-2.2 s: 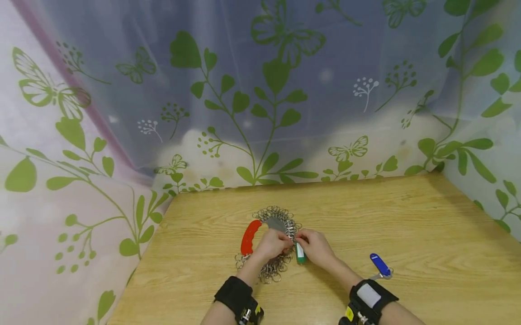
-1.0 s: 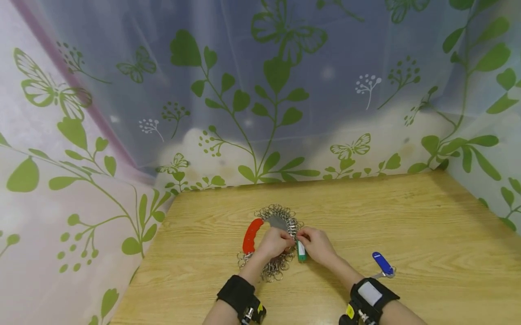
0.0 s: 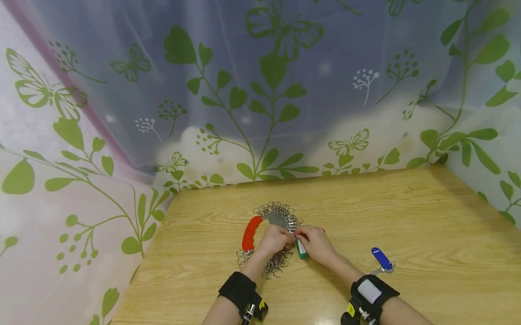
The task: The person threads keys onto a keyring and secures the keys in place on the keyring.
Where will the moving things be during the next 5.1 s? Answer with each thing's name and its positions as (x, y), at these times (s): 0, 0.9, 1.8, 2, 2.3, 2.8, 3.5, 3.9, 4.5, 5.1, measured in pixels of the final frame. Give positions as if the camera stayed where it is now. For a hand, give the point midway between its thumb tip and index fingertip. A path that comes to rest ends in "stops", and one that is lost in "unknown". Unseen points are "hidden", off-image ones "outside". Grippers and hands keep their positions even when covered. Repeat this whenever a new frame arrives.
key with green tag: (301, 248) (302, 250) (311, 252) (312, 255) (312, 254) (312, 254) (312, 254) (312, 254) (312, 254) hidden
key with blue tag: (382, 259) (382, 259) (382, 259) (382, 259) (382, 259) (379, 257) (357, 250) (351, 241) (319, 267) (311, 259)
left hand: (293, 236) (293, 236) (288, 239) (288, 247) (290, 254) (286, 258) (283, 253) (284, 247) (290, 243) (290, 247)
right hand: (294, 233) (293, 234) (302, 238) (306, 242) (319, 243) (380, 259) (359, 242) (346, 231) (305, 252) (298, 243)

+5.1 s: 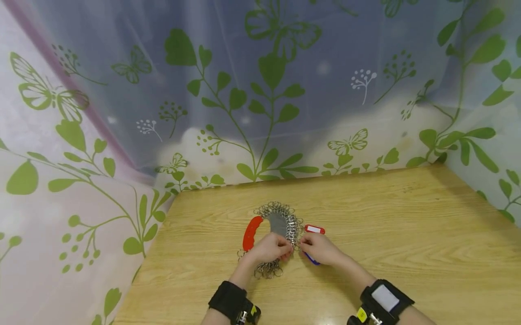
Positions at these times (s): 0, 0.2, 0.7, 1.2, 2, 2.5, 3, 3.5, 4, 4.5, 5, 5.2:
key with blue tag: (311, 258) (305, 257) (299, 256) stops

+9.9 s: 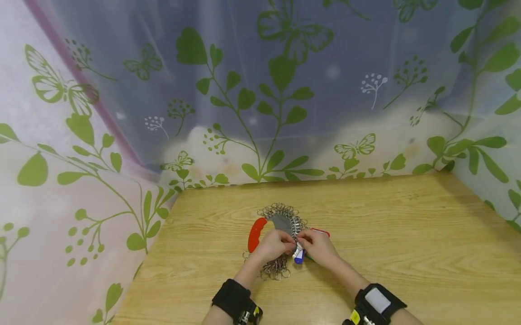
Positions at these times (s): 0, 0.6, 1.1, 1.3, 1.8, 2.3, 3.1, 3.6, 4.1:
key with blue tag: (299, 254) (301, 253) (300, 253) (299, 254) (301, 254) (301, 255) (317, 259) (314, 259) hidden
right hand: (295, 236) (294, 235) (295, 235) (294, 235) (296, 234) (294, 236) (302, 244) (308, 253) unknown

